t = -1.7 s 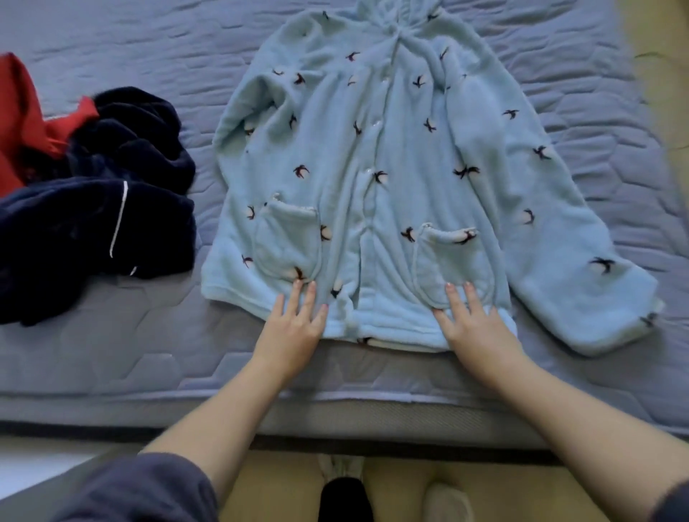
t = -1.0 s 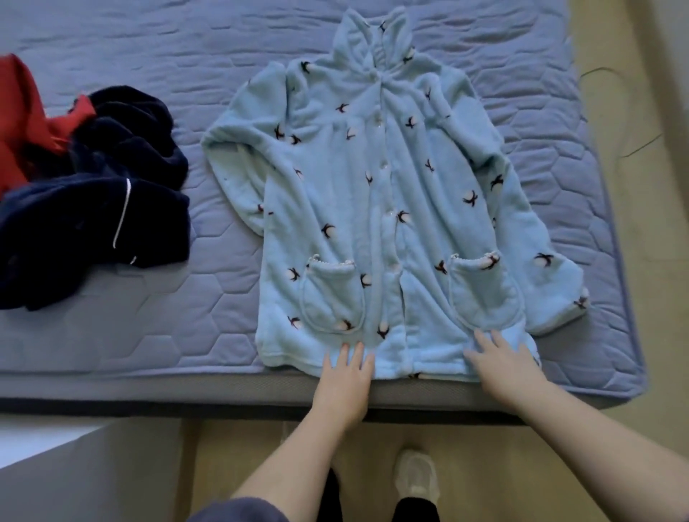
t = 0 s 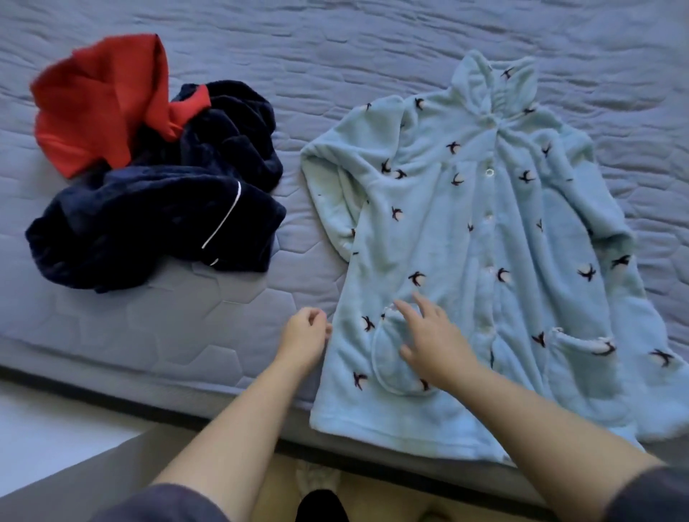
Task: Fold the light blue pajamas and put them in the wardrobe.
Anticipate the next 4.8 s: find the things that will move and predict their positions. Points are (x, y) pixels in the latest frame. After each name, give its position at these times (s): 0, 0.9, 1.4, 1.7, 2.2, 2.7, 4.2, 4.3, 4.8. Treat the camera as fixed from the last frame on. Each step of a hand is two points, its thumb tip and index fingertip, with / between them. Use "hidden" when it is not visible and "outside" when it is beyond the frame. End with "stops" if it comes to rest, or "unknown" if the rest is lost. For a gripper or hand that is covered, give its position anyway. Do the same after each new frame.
light blue fleece pajama top: (484, 264) (377, 6) (385, 142) (371, 69) (482, 205) (468, 252) (463, 277) (465, 273) (458, 271)
left hand: (320, 312)/(327, 321) outside (143, 75)/(132, 87) (149, 2)/outside (422, 176)/(429, 171) (356, 160)/(354, 173) (274, 393)/(267, 408) (276, 398)/(260, 401) (445, 464)/(460, 437)
right hand: (402, 337)/(396, 294) (302, 158)/(324, 128) (296, 179)/(302, 155) (302, 158)/(316, 140) (518, 198)/(497, 206) (494, 224)/(514, 218) (538, 401)/(550, 349) (554, 416)/(589, 387) (590, 459)/(584, 462)

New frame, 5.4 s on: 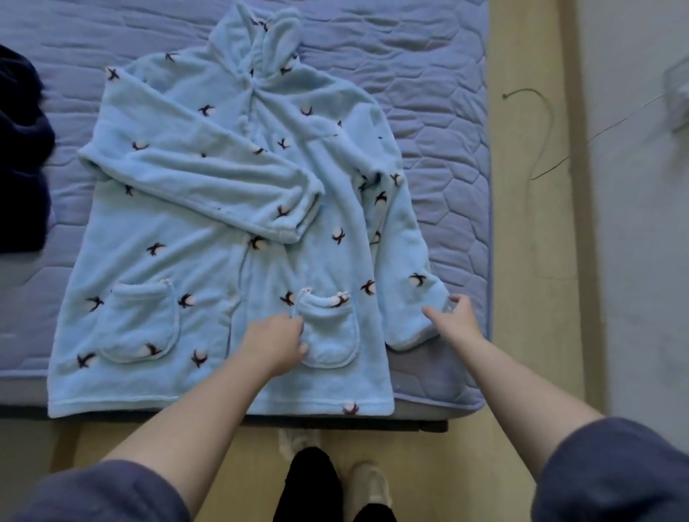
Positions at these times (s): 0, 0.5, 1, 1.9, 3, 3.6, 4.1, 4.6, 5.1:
light blue fleece pajama top: (248, 231) (257, 219) (285, 170) (333, 160) (240, 198) (241, 224) (255, 212) (253, 208) (239, 220)
left hand: (304, 334)/(297, 328) (364, 268)/(353, 246) (413, 148)/(400, 139) (454, 130)/(439, 108) (133, 272)/(117, 297) (290, 236)/(254, 201) (362, 206)/(368, 212) (365, 186)/(373, 185) (192, 253)/(151, 267)
right hand: (422, 306)/(448, 299) (531, 252)/(529, 252) (614, 148)/(615, 143) (568, 155)/(560, 161) (310, 184)/(287, 206) (348, 173)/(335, 132) (339, 107)/(313, 71) (317, 77)/(316, 78) (252, 152)/(246, 140)

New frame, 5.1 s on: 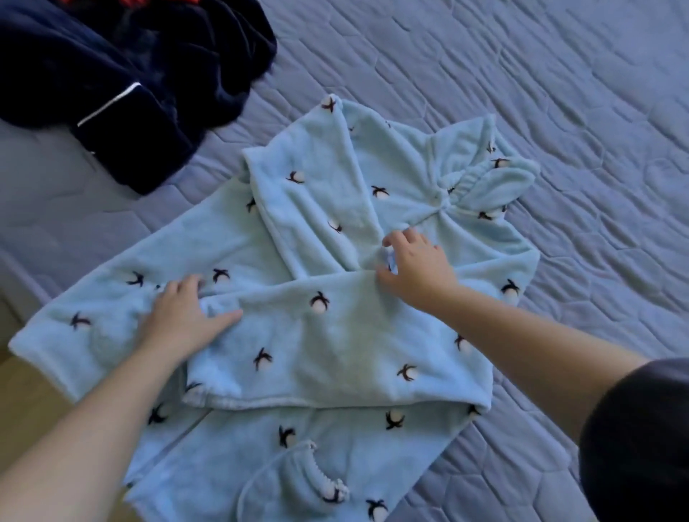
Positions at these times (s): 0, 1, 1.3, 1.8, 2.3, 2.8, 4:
light blue fleece pajama top: (312, 307) (313, 311) (310, 316) (309, 324) (319, 304) (346, 350) (295, 334)
left hand: (243, 309)/(204, 286) (352, 326)/(340, 331) (318, 382)/(320, 373) (389, 378)/(376, 390) (523, 404)/(505, 375) (553, 336)/(521, 354) (43, 471)/(104, 413)
right hand: (379, 265)/(384, 247) (451, 285)/(444, 260) (414, 312)/(409, 308) (535, 328)/(529, 292) (614, 381)/(611, 373) (504, 420)/(475, 383) outside

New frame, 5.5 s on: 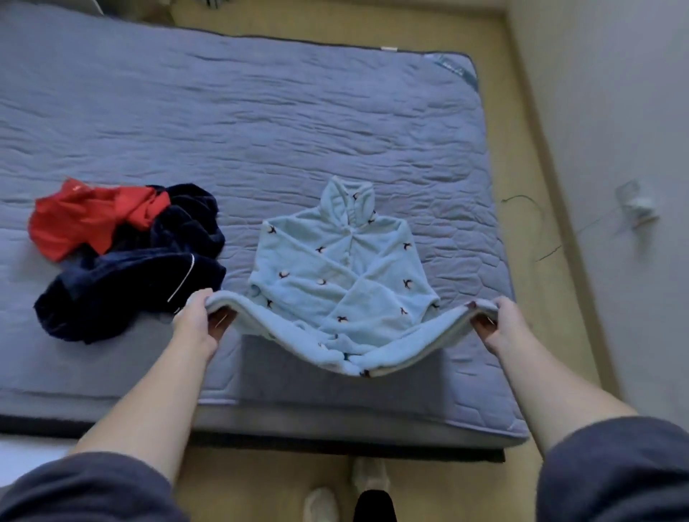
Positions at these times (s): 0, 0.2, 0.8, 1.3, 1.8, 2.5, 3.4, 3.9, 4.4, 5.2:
light blue fleece pajama top: (347, 301) (353, 240) (345, 243) (345, 270) (347, 345) (351, 335) (353, 329) (353, 327) (346, 328) (348, 334)
left hand: (214, 292)/(217, 293) (232, 175)/(236, 172) (304, 298)/(311, 262) (298, 308)/(309, 293) (302, 400)/(305, 381) (318, 277)/(313, 278) (334, 292)/(330, 274) (263, 355)/(257, 361) (258, 361)/(262, 368) (339, 361)/(339, 372)
right hand: (484, 306)/(485, 300) (481, 186)/(497, 177) (392, 291)/(381, 260) (390, 317)/(380, 300) (394, 411)/(387, 394) (408, 284)/(413, 286) (371, 298)/(374, 277) (359, 346)/(363, 320) (348, 319)/(350, 310) (347, 279)/(351, 273)

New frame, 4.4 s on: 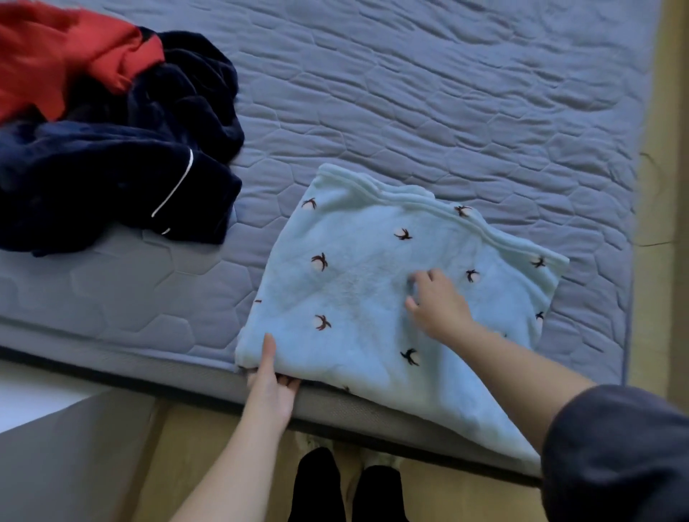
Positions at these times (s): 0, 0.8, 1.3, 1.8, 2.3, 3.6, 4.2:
light blue fleece pajama top: (398, 301) (397, 306) (506, 77) (421, 282) (413, 288) (408, 276) (442, 311)
left hand: (275, 332)/(277, 335) (391, 353)/(380, 358) outside/(360, 54) (359, 263)/(333, 283) (363, 229)/(356, 233) (366, 223)/(345, 185) (326, 274)/(330, 290)
right hand: (410, 294)/(413, 279) (415, 233)/(418, 225) outside (539, 361)/(518, 342) (485, 293)/(479, 295) (445, 256)/(463, 231) (590, 326)/(564, 329)

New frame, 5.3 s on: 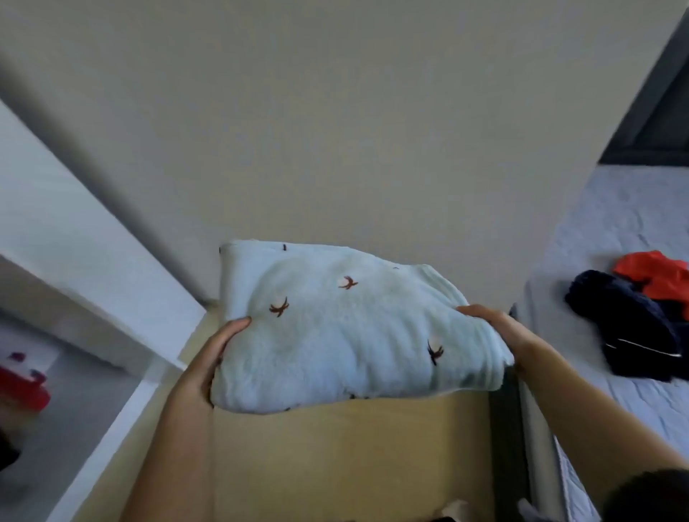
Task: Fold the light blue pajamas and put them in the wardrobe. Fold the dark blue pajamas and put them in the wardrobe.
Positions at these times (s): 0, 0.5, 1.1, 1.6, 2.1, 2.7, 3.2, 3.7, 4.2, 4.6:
light blue fleece pajama top: (350, 328) (2, 338) outside outside outside outside outside outside outside outside

